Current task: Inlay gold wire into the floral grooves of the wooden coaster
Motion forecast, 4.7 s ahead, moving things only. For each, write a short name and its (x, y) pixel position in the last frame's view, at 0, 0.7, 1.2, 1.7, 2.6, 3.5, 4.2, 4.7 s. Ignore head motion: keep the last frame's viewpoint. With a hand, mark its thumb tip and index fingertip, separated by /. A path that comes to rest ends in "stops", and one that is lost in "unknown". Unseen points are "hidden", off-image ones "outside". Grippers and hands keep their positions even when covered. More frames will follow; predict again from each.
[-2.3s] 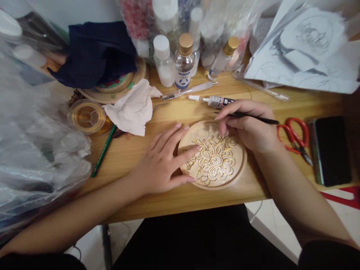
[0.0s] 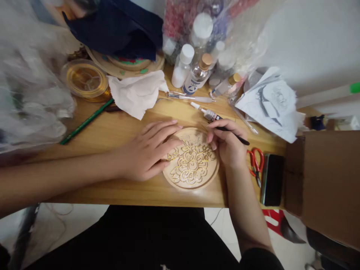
left hand: (167, 159)/(180, 145) (168, 149)/(178, 140) (173, 172)/(184, 147) (173, 171)/(182, 147) (173, 170)/(181, 147) (174, 162)/(183, 144) stops

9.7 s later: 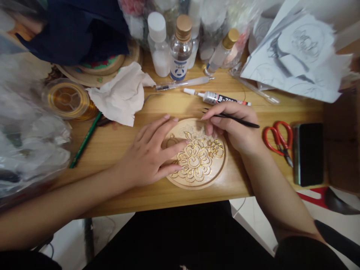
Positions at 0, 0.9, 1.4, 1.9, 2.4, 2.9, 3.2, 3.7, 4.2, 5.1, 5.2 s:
left hand: (180, 164)/(186, 143) (179, 162)/(189, 142) (180, 166)/(188, 142) (180, 165)/(189, 139) (180, 165)/(188, 139) (181, 165)/(184, 142) (180, 166)/(187, 140) (179, 166)/(186, 137) (180, 167)/(188, 135) (182, 166)/(183, 141) (182, 167)/(184, 138)

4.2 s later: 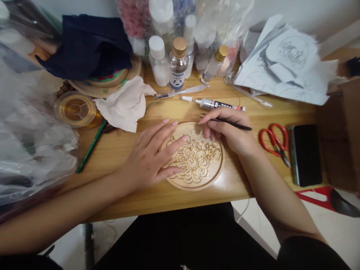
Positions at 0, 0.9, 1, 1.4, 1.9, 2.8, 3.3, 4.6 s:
black tweezers: (227, 122) (228, 122) (227, 122) (227, 122) (227, 122) (227, 122) (227, 122) (208, 143)
left hand: (181, 169)/(187, 139) (182, 169)/(183, 145) (182, 169)/(183, 142) (182, 169)/(184, 145) (182, 170)/(189, 142) (182, 170)/(187, 144) (183, 171)/(186, 142) (182, 166)/(178, 139)
right hand: (206, 122)/(201, 124) (206, 122)/(201, 123) (206, 122)/(201, 123) (205, 122)/(201, 123) (206, 122)/(201, 123) (205, 122)/(200, 123) (205, 123)/(200, 123) (190, 148)/(188, 144)

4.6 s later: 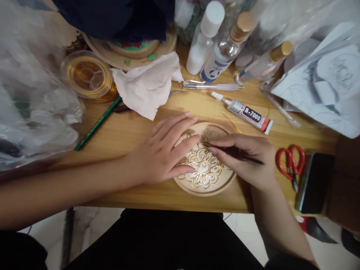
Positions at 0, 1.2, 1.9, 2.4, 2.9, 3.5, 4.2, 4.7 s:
black tweezers: (234, 152) (234, 152) (233, 152) (249, 143) (249, 137) stops
left hand: (196, 169)/(197, 139) (194, 166)/(198, 139) (193, 165)/(198, 141) (193, 170)/(202, 146) (192, 171)/(203, 147) (192, 169)/(205, 147) (191, 170)/(203, 147) (194, 171)/(212, 142)
right hand: (209, 152)/(210, 148) (209, 152)/(209, 148) (209, 152)/(210, 149) (222, 135)/(224, 133) (226, 128)/(227, 130) stops

